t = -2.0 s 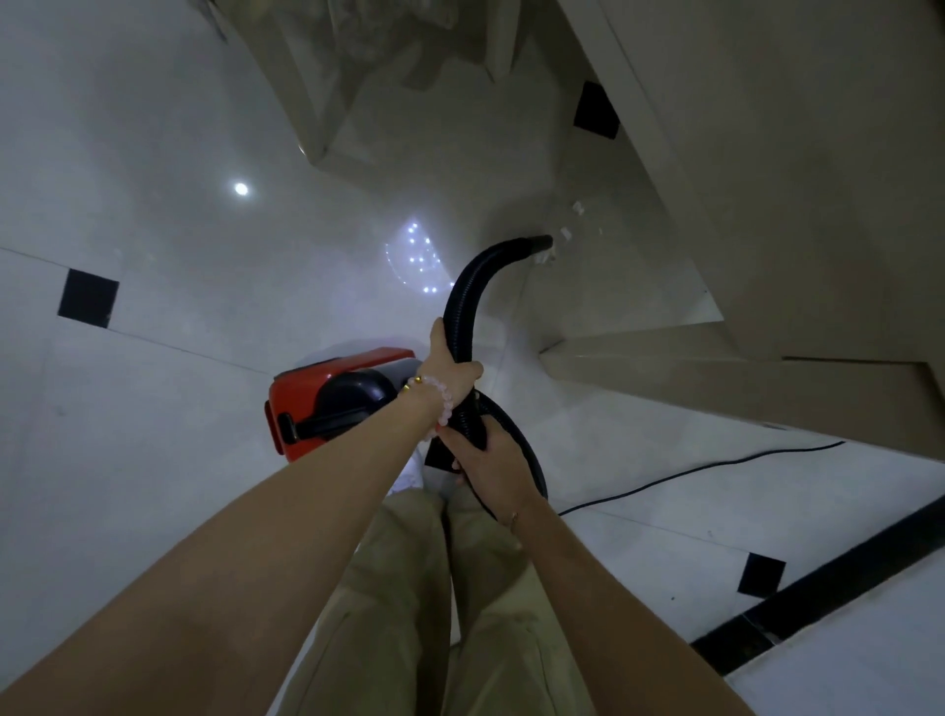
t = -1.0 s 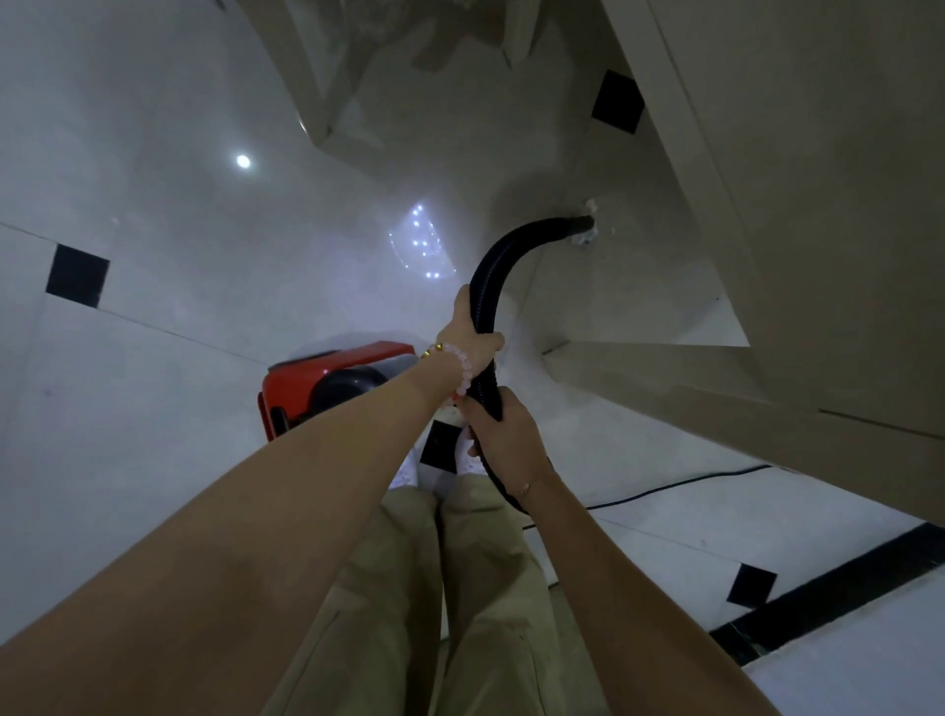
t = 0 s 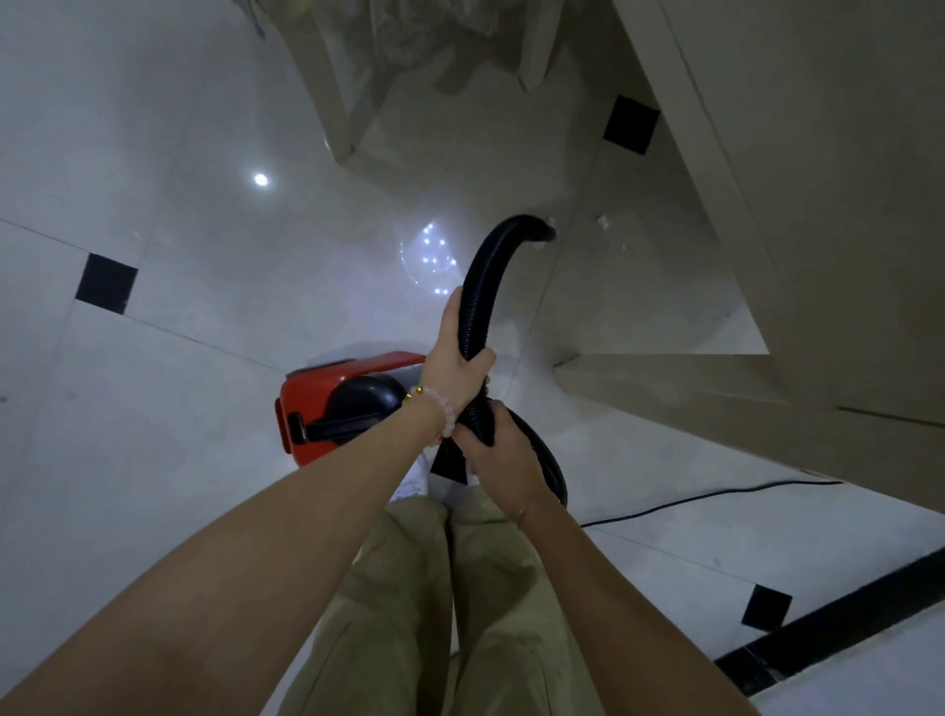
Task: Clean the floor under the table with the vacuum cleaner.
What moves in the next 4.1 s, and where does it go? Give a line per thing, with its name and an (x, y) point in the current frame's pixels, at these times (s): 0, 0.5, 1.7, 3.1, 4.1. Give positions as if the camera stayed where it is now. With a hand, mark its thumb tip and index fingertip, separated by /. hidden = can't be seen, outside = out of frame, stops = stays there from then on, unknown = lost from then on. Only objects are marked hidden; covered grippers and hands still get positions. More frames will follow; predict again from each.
black ribbed vacuum hose: (472, 332) (446, 344) (422, 353) (436, 366) (441, 357)
left hand: (484, 349)/(459, 285) (466, 362)/(436, 318) (446, 369)/(397, 334) (461, 383)/(409, 340) (461, 371)/(429, 327)
right hand: (446, 418)/(460, 409) (435, 427)/(449, 429) (439, 444)/(448, 442) (435, 457)/(447, 458) (433, 443)/(440, 450)

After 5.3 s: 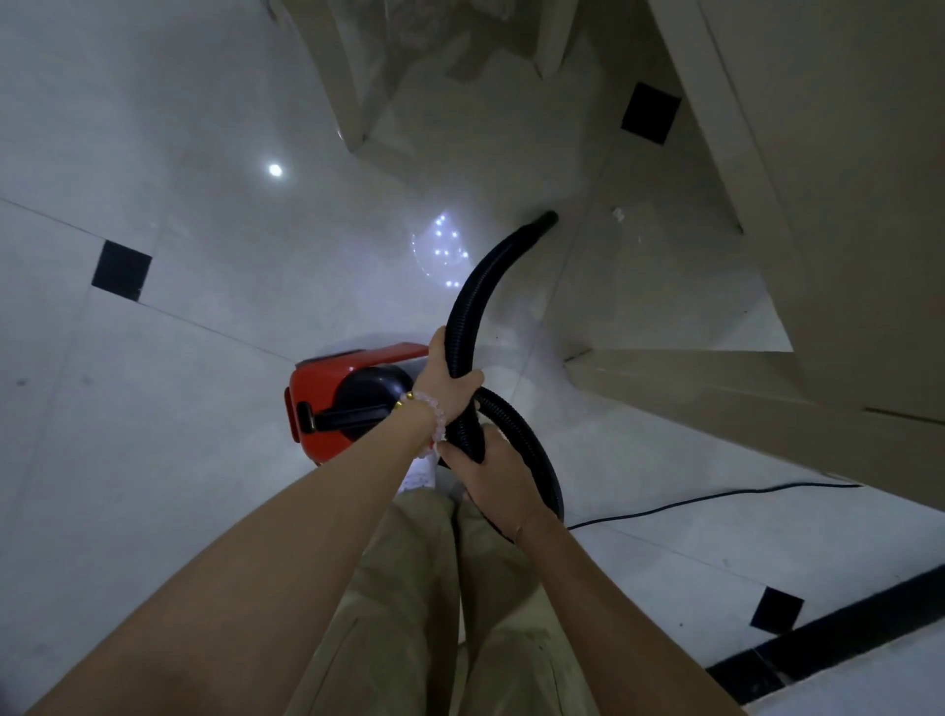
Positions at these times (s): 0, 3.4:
black ribbed vacuum hose: (459, 351) (531, 317)
left hand: (479, 373)/(459, 329) (536, 332)/(515, 294)
right hand: (437, 441)/(452, 448) (509, 409)/(512, 429)

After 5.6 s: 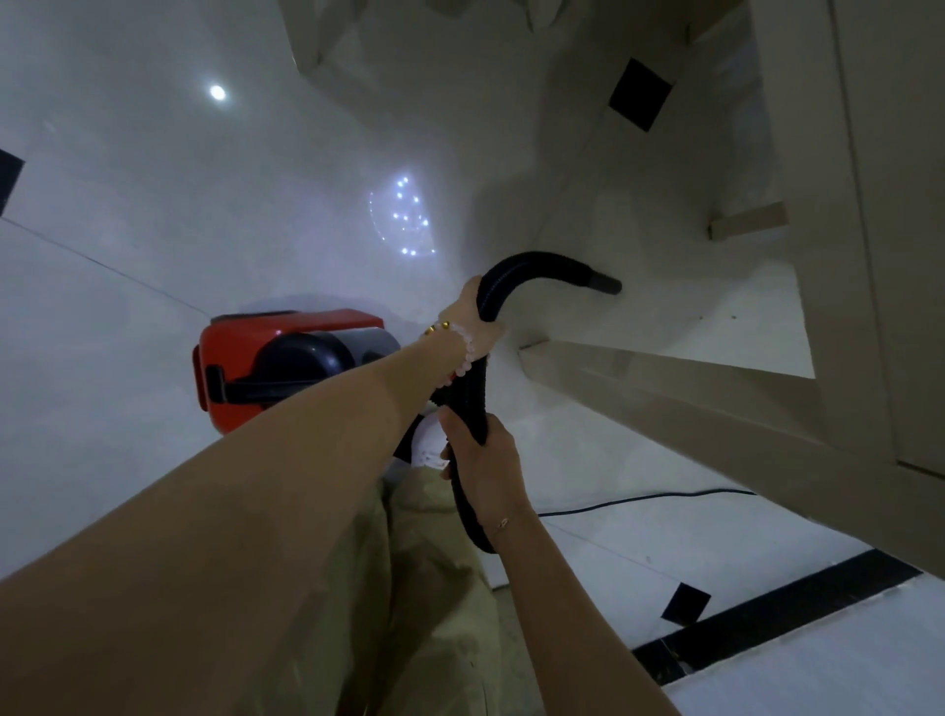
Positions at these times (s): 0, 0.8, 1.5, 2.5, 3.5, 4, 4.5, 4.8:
black ribbed vacuum hose: (490, 303) (424, 277) (387, 315) (322, 467) (300, 397) (318, 487) (328, 498) (334, 496)
left hand: (495, 325)/(492, 295) (440, 301)/(432, 276) (408, 335)/(398, 306) (348, 408)/(328, 371) (335, 401)/(282, 349) (336, 409)/(315, 373) (354, 430)/(332, 384) (338, 413)/(315, 371)
right hand: (445, 405)/(445, 416) (398, 390)/(410, 408) (373, 446)/(389, 449) (296, 575)/(313, 574) (329, 565)/(355, 561) (297, 576)/(320, 566) (302, 590)/(322, 571) (320, 573)/(349, 565)

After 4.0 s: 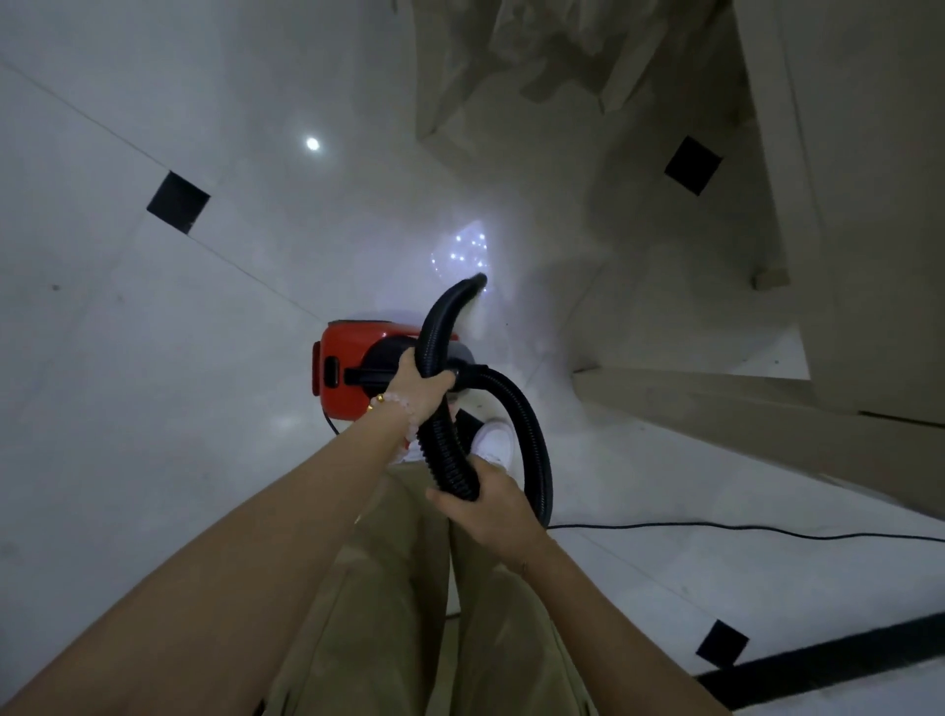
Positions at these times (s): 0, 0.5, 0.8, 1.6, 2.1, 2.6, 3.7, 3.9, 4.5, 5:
black ribbed vacuum hose: (439, 431) (444, 441) (448, 440) (449, 434) (435, 447) (442, 444) (469, 393) (474, 364) (445, 336) (453, 342)
left hand: (455, 378)/(437, 355) (466, 394)/(447, 364) (456, 381)/(437, 353) (457, 370)/(440, 344) (450, 383)/(431, 364) (453, 381)/(436, 360) (480, 350)/(466, 331) (487, 317)/(479, 320) (387, 397)/(328, 354) (388, 394)/(381, 369)
right hand: (424, 488)/(439, 485) (428, 498)/(439, 490) (439, 490)/(457, 490) (439, 478)/(450, 470) (425, 492)/(441, 486) (432, 490)/(451, 495) (459, 432)/(471, 431) (461, 404)/(473, 413) (424, 345)/(437, 357) (432, 353)/(446, 365)

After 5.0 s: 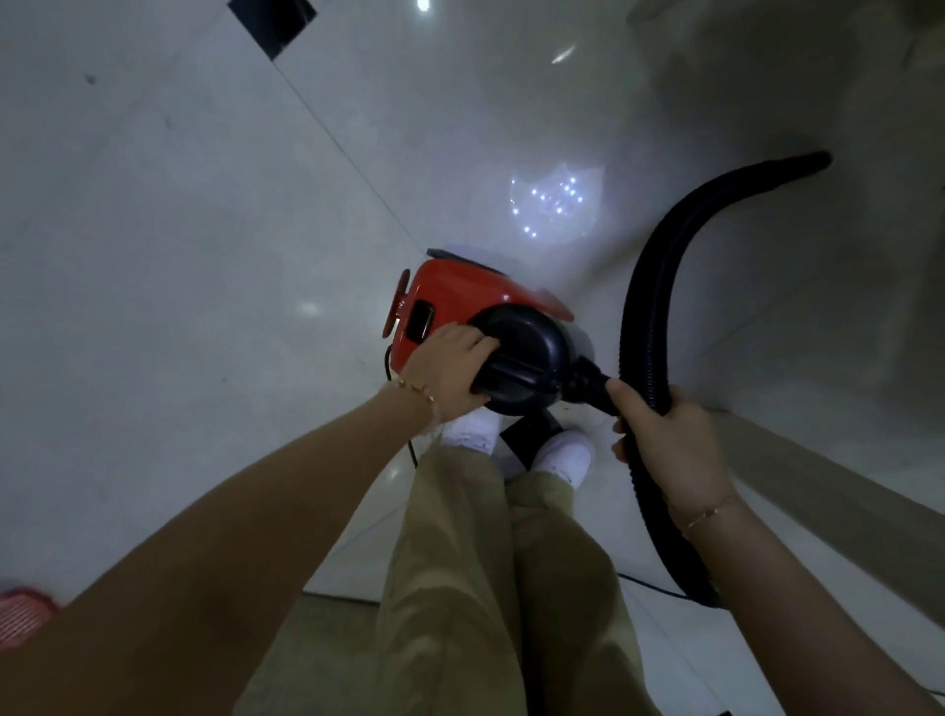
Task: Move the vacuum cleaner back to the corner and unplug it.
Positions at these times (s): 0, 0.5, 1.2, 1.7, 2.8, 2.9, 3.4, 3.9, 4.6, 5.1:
red and black canister vacuum cleaner: (490, 334) (377, 409) hidden hidden hidden hidden hidden hidden hidden outside
black ribbed vacuum hose: (645, 369) (740, 418) hidden hidden hidden hidden hidden hidden hidden outside
left hand: (494, 387)/(491, 345) (416, 480)/(386, 466) unknown
right hand: (608, 375)/(615, 395) (720, 503)/(721, 452) unknown

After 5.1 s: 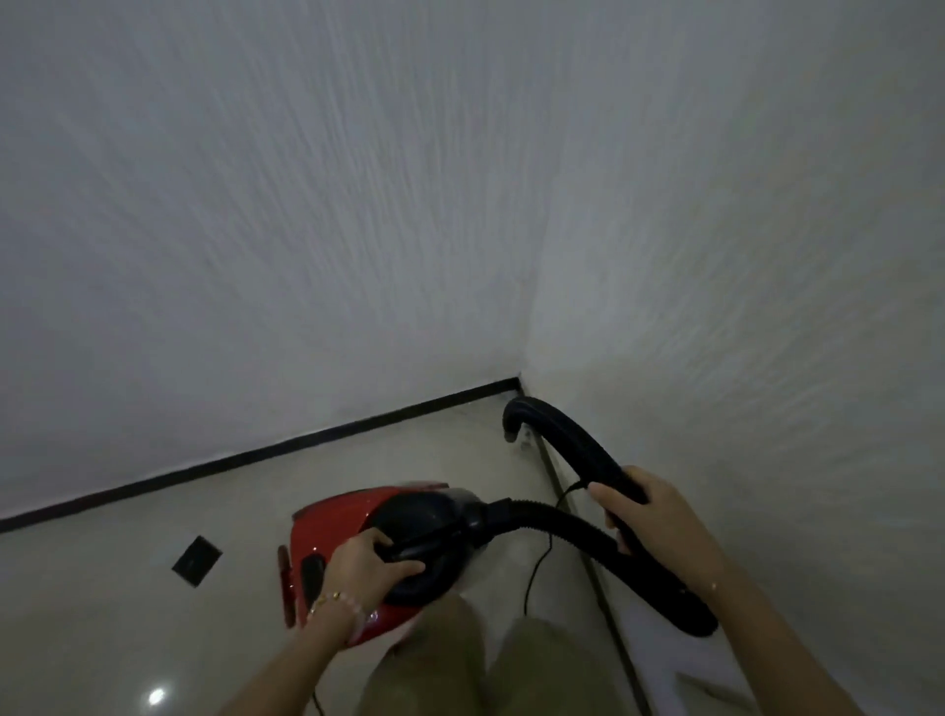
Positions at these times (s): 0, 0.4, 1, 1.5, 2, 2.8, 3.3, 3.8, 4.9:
red and black canister vacuum cleaner: (387, 551) (409, 442) (444, 422) (458, 410) (461, 415) (460, 415) (457, 413) (456, 416) (448, 431)
black ribbed vacuum hose: (610, 478) (580, 393) (543, 370) (544, 371) (559, 381) (558, 384) (555, 390) (570, 399) (570, 399)
left hand: (423, 561)/(397, 542) (435, 447)/(418, 437) (458, 421)/(444, 420) (467, 409)/(449, 406) (467, 410)/(451, 408) (459, 411)/(451, 404) (455, 415)/(453, 404) (449, 419)/(455, 402) (468, 408)/(468, 400)
right hand: (587, 482)/(592, 496) (559, 385)/(559, 392) (526, 362)/(525, 366) (533, 363)/(533, 369) (548, 381)/(546, 386) (548, 384)/(549, 391) (546, 393)/(555, 390) (554, 453)/(572, 454) (579, 482)/(568, 481)

